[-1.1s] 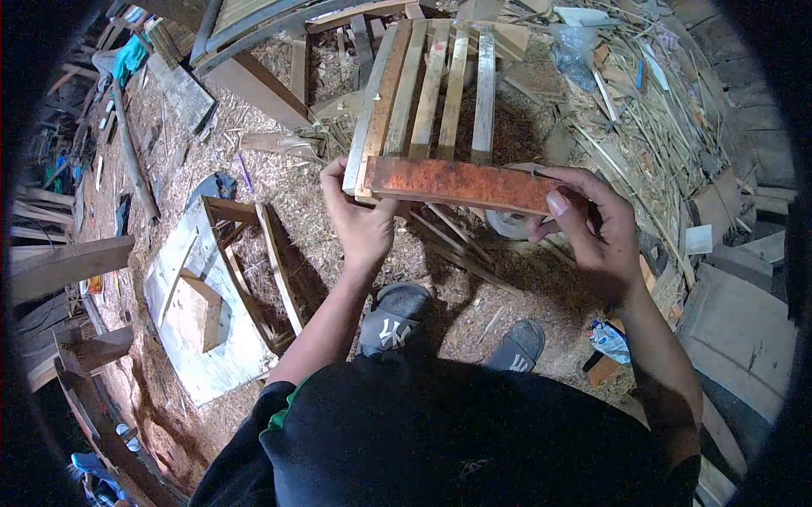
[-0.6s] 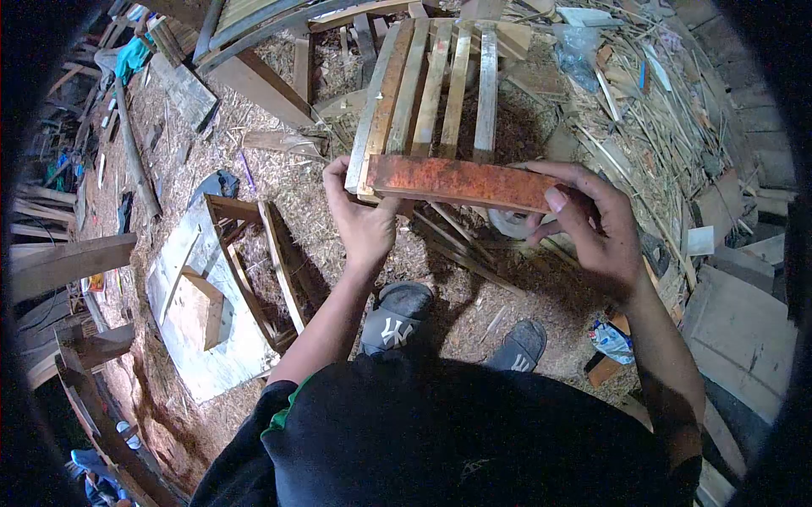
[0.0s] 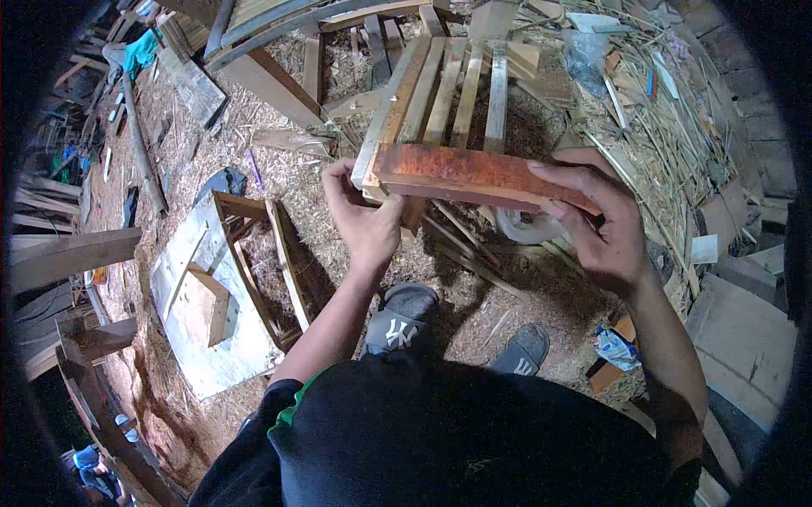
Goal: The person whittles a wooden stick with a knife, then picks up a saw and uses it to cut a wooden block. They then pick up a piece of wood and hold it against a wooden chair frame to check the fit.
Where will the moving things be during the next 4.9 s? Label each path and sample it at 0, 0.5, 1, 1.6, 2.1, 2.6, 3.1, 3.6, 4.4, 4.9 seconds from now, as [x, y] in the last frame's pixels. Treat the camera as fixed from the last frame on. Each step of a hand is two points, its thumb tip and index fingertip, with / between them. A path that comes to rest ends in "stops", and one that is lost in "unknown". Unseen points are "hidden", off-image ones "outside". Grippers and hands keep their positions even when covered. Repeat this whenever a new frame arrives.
orange-brown wood piece: [485, 174] [497, 164] [520, 125] [490, 88] [493, 82] [503, 75] [493, 65] [480, 69] [488, 69] [511, 75]
slatted wooden chair frame: [434, 122] [440, 124] [455, 153] [422, 140] [417, 138] [411, 128] [414, 115] [409, 105] [419, 105] [440, 106]
left hand: [401, 180]/[359, 158] [382, 182]/[343, 157] [386, 147]/[354, 114] [390, 110]/[353, 86] [384, 99]/[352, 84] [384, 95]/[358, 81] [393, 91]/[365, 69] [394, 99]/[381, 46] [409, 94]/[408, 37] [425, 91]/[451, 44]
right hand: [552, 201]/[537, 163] [577, 199]/[563, 158] [609, 156]/[579, 126] [569, 103]/[537, 98] [563, 99]/[535, 91] [566, 90]/[540, 82] [556, 76]/[533, 74] [542, 72]/[521, 71] [543, 73]/[520, 77] [541, 76]/[521, 79]

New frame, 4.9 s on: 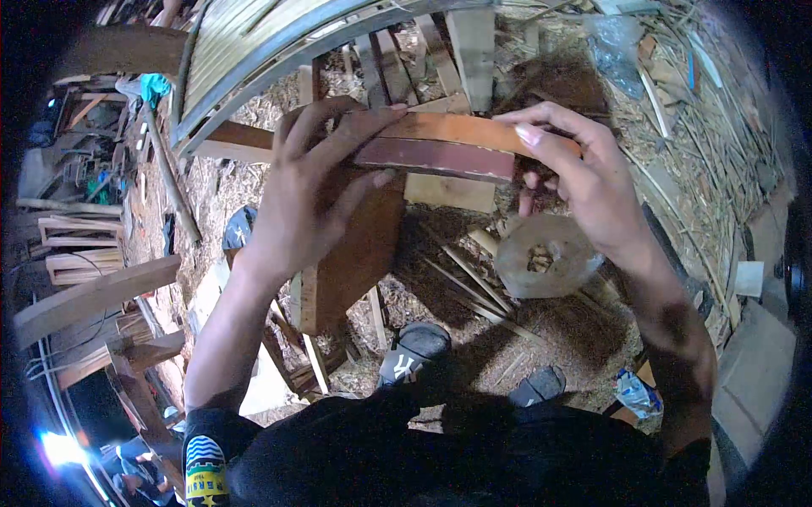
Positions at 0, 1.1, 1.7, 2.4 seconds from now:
slatted wooden chair frame: [387, 196] [416, 193] stops
left hand: [372, 174]/[387, 106] [386, 165]/[391, 100] [382, 164]/[384, 99] [392, 166]/[383, 86]

